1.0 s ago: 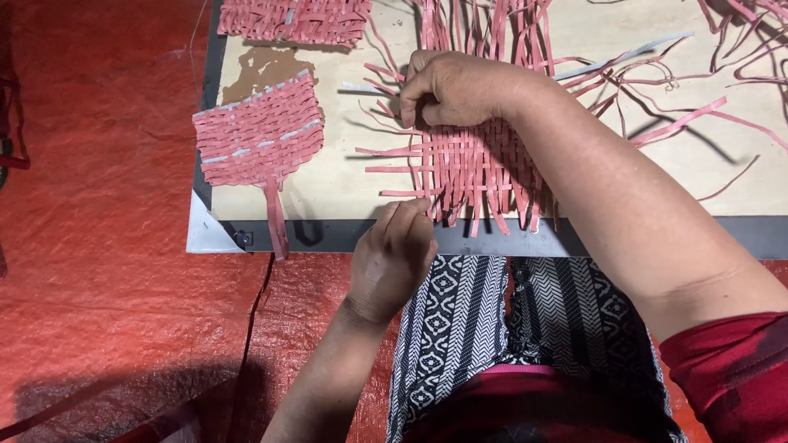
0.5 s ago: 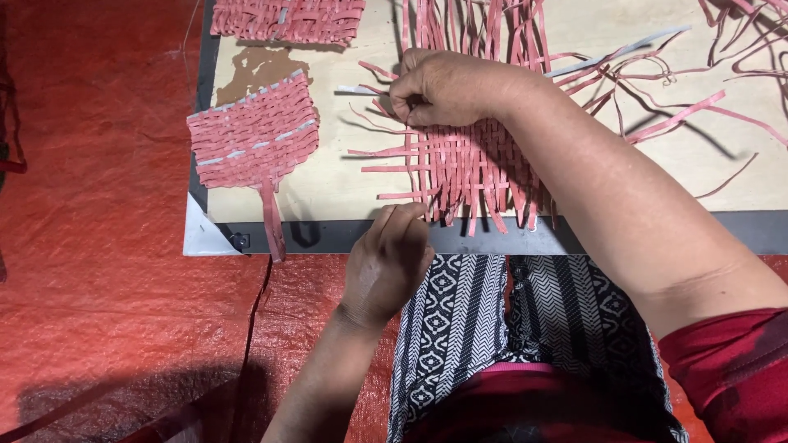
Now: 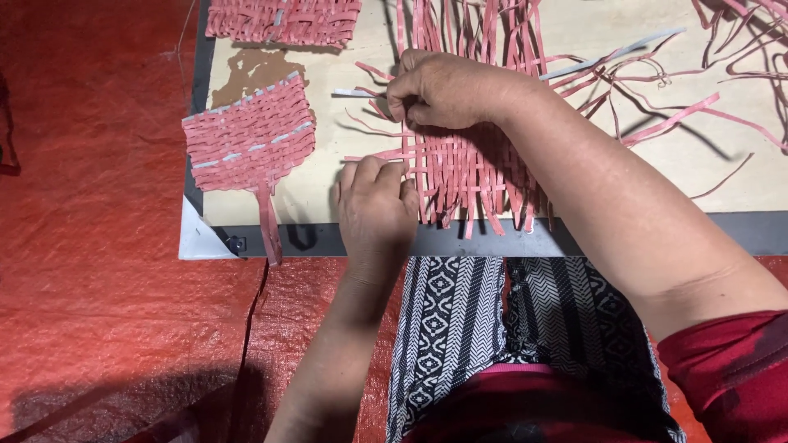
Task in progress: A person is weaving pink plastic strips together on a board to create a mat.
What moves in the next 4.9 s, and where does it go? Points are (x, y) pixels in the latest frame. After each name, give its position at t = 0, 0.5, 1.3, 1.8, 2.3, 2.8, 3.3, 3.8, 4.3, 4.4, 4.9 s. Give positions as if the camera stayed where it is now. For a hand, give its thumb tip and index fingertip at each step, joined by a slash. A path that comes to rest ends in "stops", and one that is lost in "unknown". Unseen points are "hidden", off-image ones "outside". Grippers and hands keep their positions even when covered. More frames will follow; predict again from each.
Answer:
partly woven pink mat: (468, 141) (463, 134) (468, 138) (466, 137) (473, 138) (479, 130) (474, 130) (474, 130) (476, 130) stops
long pink plastic strip: (404, 129) (400, 113) (410, 122) (413, 123) (414, 120) (417, 116) (415, 118) (418, 118) (415, 113) (415, 113) (422, 114)
left hand: (405, 184)/(401, 166) (402, 183)/(406, 167) (409, 198)/(412, 146) (419, 187)/(416, 146) (421, 183)/(416, 148) (432, 188)/(422, 151) (417, 191)/(418, 146) (421, 182)/(421, 152) (428, 174)/(407, 125) (420, 159)/(404, 114) (422, 149)/(424, 123)
right hand: (414, 114)/(401, 122) (407, 66)/(394, 54) (400, 114)/(404, 76) (406, 109)/(404, 74) (445, 160)/(434, 101) (465, 187)/(450, 107) stops

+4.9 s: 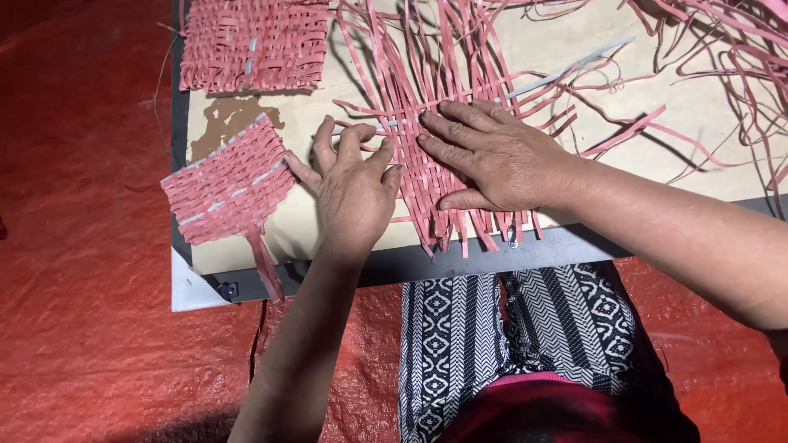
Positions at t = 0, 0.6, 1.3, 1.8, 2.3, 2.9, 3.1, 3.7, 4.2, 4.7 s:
partly woven pink mat: (453, 150) (450, 151) (453, 151) (451, 149) (452, 147) (456, 145) (456, 144) (463, 142) (467, 143) (472, 145)
left hand: (398, 176)/(398, 151) (403, 163)/(390, 139) (405, 164)/(392, 129) (393, 138)/(380, 105) (390, 130)/(394, 129) (393, 129)/(394, 106) (396, 131)/(396, 115) (398, 134)/(398, 118) (412, 124)/(417, 97) (440, 127)/(424, 109)
right hand: (445, 210)/(421, 137) (447, 211)/(421, 138) (447, 207)/(421, 137) (447, 209)/(422, 138) (446, 208)/(422, 137) (423, 120)/(418, 96) (421, 120)/(410, 100) (462, 48)/(452, 21) (455, 122)/(447, 84) (452, 119)/(449, 92)

